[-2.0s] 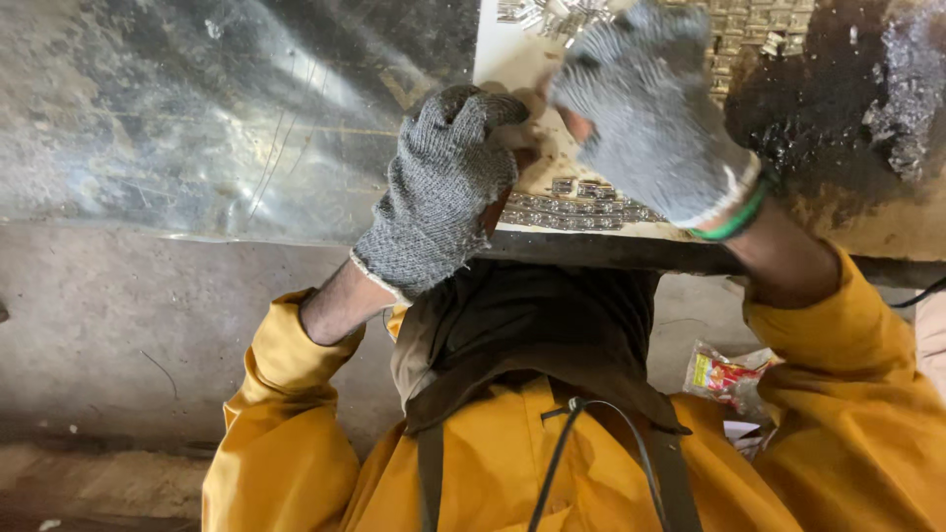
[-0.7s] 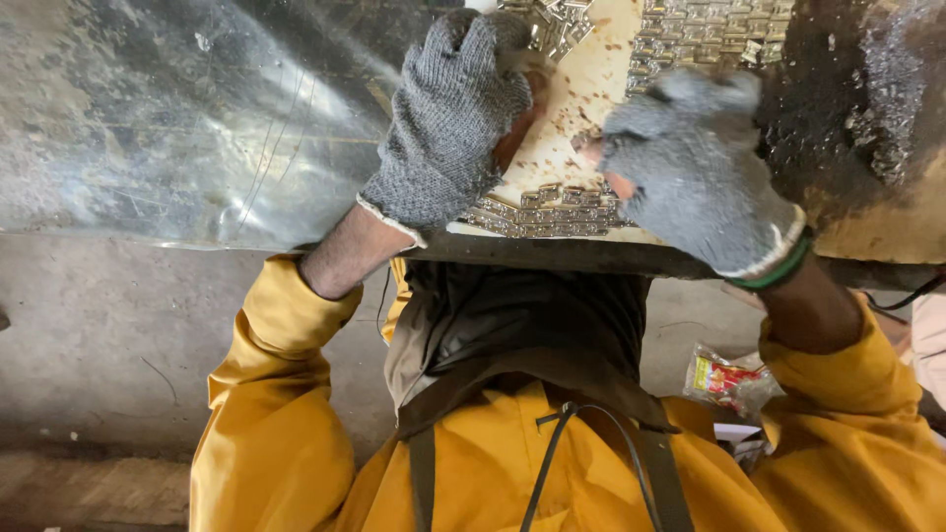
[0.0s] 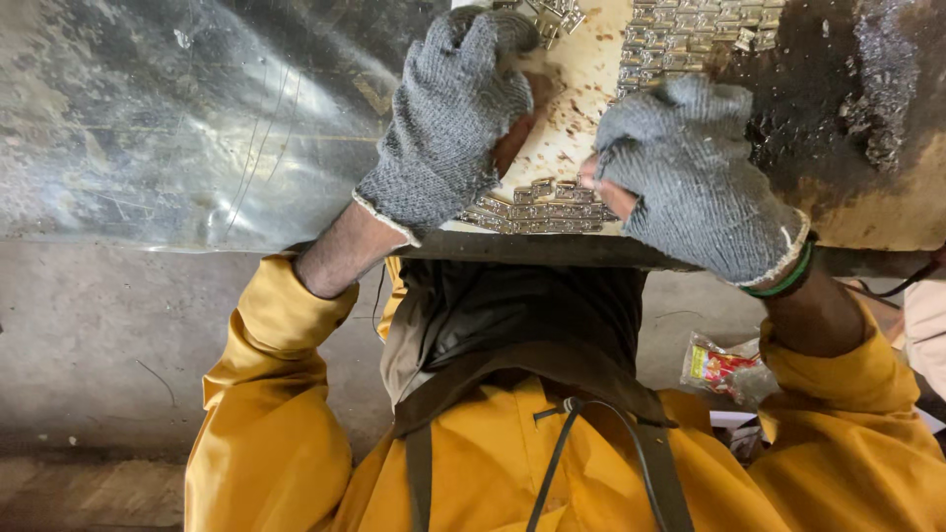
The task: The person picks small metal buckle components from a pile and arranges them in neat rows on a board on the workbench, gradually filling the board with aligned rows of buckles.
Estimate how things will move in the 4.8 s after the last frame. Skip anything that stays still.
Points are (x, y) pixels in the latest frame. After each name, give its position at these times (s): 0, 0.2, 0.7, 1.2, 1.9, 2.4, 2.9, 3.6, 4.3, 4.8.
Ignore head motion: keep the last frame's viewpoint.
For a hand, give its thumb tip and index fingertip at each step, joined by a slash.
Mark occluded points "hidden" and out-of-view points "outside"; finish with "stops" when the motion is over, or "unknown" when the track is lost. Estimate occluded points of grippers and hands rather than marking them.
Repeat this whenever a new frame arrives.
small metal buckle: hidden hidden (564, 138) (564, 164) hidden hidden hidden hidden hidden hidden
small metal buckle: hidden hidden (570, 60) (570, 60) (545, 134) hidden hidden hidden hidden hidden
small metal buckle: hidden hidden (609, 21) (609, 21) (609, 21) (610, 24) (579, 109) hidden hidden hidden
small metal buckle: hidden hidden hidden hidden hidden hidden (519, 132) (564, 161) hidden hidden
left hand: (529, 111)/(519, 86) (540, 98)/(533, 69) (513, 112)/(501, 105) (540, 171)/(520, 146) (497, 112)/(481, 106) (497, 113)/(482, 114) (488, 120)/(490, 105) (562, 158)/(526, 142) (493, 116)/(483, 111) (525, 166)/(500, 142)
right hand: (599, 172)/(613, 176) (601, 87)/(606, 90) (578, 136)/(582, 128) (586, 160)/(595, 156) (561, 142)/(567, 135) (618, 49)/(620, 64) (585, 118)/(591, 111) (615, 92)/(621, 82) (556, 125)/(579, 120) (565, 156)/(586, 146)

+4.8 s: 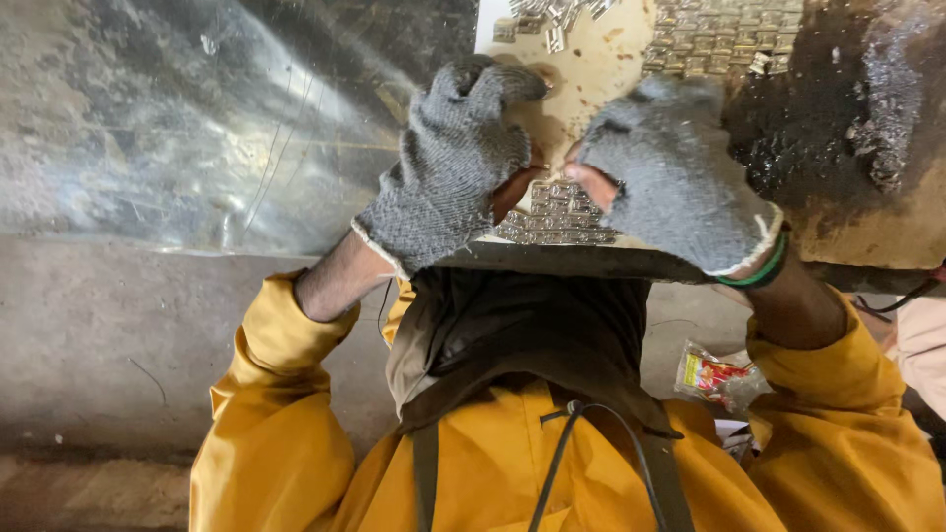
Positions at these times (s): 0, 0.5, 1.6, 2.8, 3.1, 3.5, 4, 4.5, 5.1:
small metal buckle: hidden hidden hidden hidden (578, 97) (580, 118) hidden hidden hidden
left hand: (538, 176)/(514, 153) (533, 67)/(515, 66) (544, 91)/(527, 68) (574, 51)/(541, 19) (557, 92)/(535, 81) (559, 118)/(529, 103) (561, 94)/(550, 83) (566, 103)/(543, 101) (538, 132)/(510, 119)
right hand: (576, 167)/(596, 158) (592, 118)/(596, 110) (589, 78)/(596, 85) (629, 79)/(636, 77) (623, 63)/(613, 52) (611, 116)/(619, 101) (608, 123)/(629, 116) (623, 90)/(636, 91) (584, 116)/(600, 106)

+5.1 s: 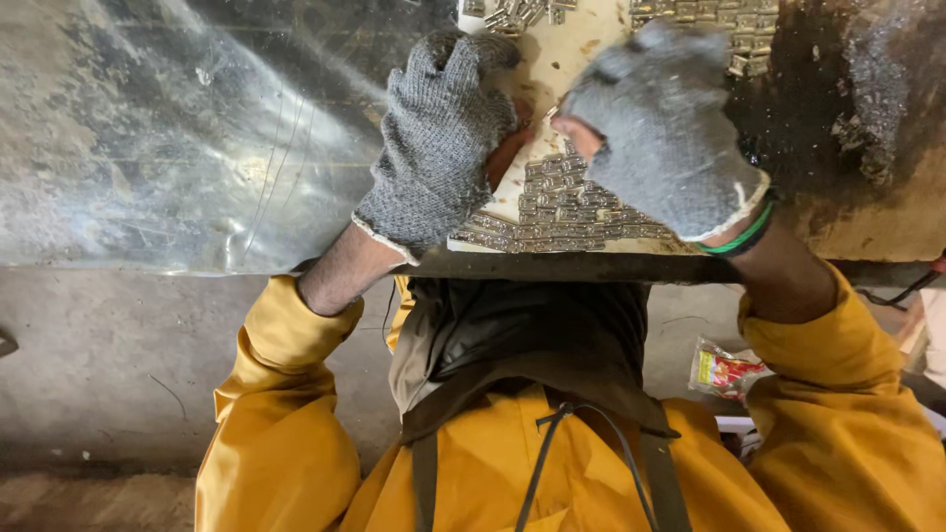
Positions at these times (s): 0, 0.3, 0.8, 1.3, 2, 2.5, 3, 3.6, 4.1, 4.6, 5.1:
small metal buckle: hidden hidden hidden hidden hidden (585, 59) (589, 99) hidden hidden hidden hidden
small metal buckle: hidden hidden hidden hidden hidden hidden hidden hidden hidden (535, 101) (553, 112)
left hand: (524, 142)/(495, 131) (529, 130)/(502, 115) (526, 144)/(497, 135) (527, 158)/(506, 141) (530, 145)/(492, 138) (531, 50)/(518, 12) (522, 43)/(517, 24) (511, 80)/(499, 69) (516, 80)/(498, 67) (510, 99)/(499, 101) (535, 102)/(512, 106)
right hand: (567, 125)/(583, 115) (575, 148)/(577, 136) (598, 60)/(599, 55) (578, 68)/(573, 71) (572, 86)/(578, 78) (621, 94)/(621, 83) (605, 100)/(607, 96) (601, 51)/(610, 55) (594, 88)/(620, 96) (591, 103)/(588, 103) (596, 81)/(611, 79)

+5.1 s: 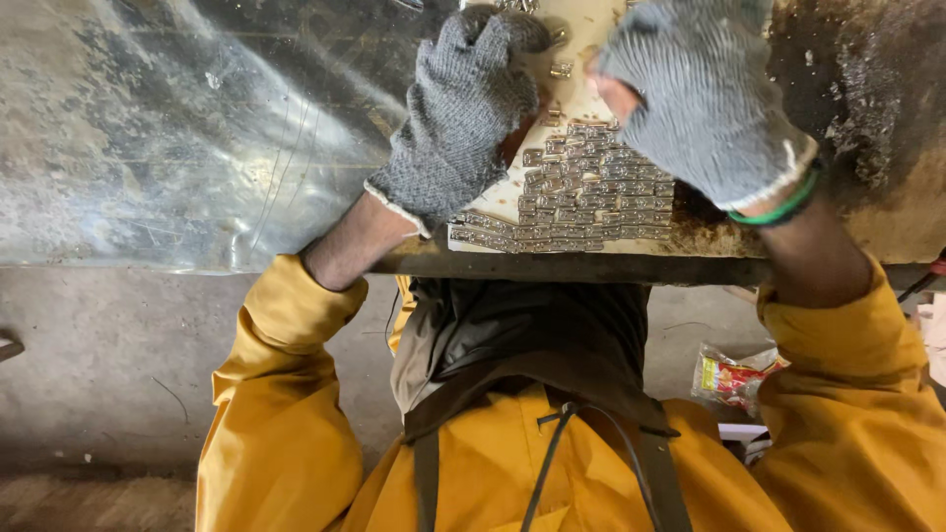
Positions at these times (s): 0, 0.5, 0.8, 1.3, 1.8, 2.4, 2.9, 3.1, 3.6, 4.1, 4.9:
left hand: (535, 107)/(513, 111) (564, 60)/(526, 30) (506, 113)/(480, 101) (494, 127)/(482, 119) (495, 143)/(486, 138) (501, 141)/(487, 136) (520, 152)/(504, 143) (517, 149)/(496, 147) (503, 145)/(495, 134) (509, 175)/(495, 164) (497, 141)/(478, 127)
right hand: (595, 87)/(610, 85) (575, 87)/(603, 77) (553, 134)/(551, 126) (541, 188)/(559, 168) (550, 177)/(559, 162) (540, 179)/(557, 157) (583, 137)/(593, 122) (568, 160)/(576, 154) (536, 183)/(556, 169) (561, 181)/(564, 170) (621, 49)/(631, 31)

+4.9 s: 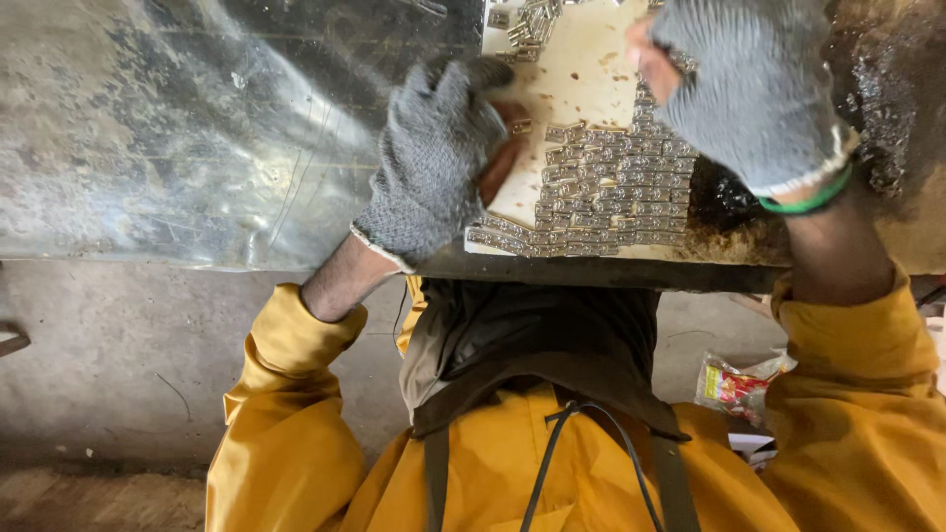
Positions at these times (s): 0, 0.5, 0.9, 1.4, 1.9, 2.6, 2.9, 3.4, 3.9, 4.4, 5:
left hand: (514, 146)/(496, 132) (542, 104)/(526, 97) (573, 90)/(579, 43) (540, 42)/(523, 1) (561, 70)/(547, 58) (544, 110)/(528, 76) (556, 101)/(531, 63) (521, 61)/(496, 42) (547, 67)/(528, 55) (557, 65)/(555, 31) (587, 57)/outside
right hand: (640, 59)/(650, 41) (624, 97)/(636, 91) (633, 123)/(651, 103) (608, 57)/(617, 46) (599, 77)/(619, 69) (579, 108)/(596, 103) (591, 96)/(607, 82) (575, 74)/(584, 63) (617, 69)/(644, 87) (619, 73)/(634, 67) (622, 45)/(647, 30)

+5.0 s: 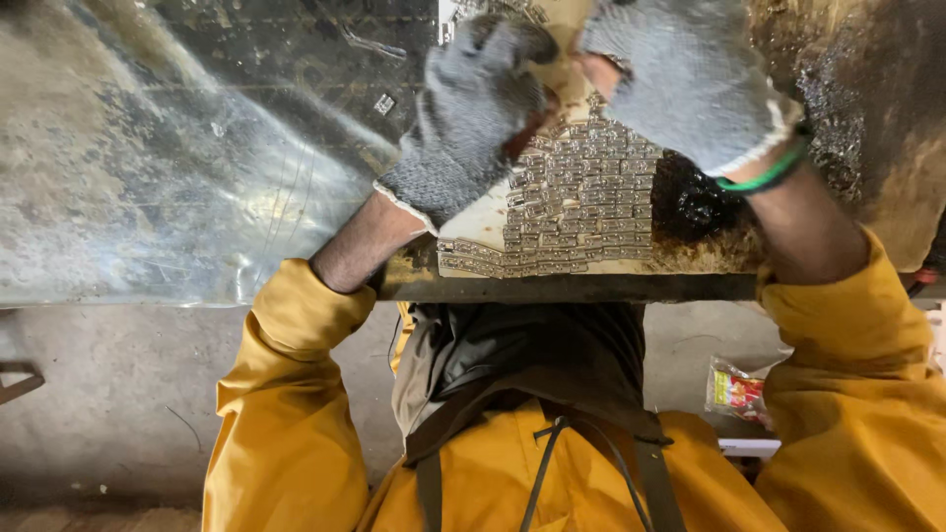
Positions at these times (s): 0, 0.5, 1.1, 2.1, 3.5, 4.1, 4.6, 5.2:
left hand: (548, 85)/(537, 29) (516, 87)/(499, 58) (508, 101)/(500, 86) (505, 76)/(491, 57) (552, 73)/(527, 55) (536, 74)/(521, 52) (493, 84)/(479, 50) (495, 87)/(483, 54)
right hand: (582, 71)/(605, 55) (574, 74)/(586, 63) (548, 100)/(563, 94) (595, 19)/(593, 26) (596, 94)/(611, 87) (575, 63)/(584, 63) (537, 82)/(552, 73) (553, 56)/(554, 58)

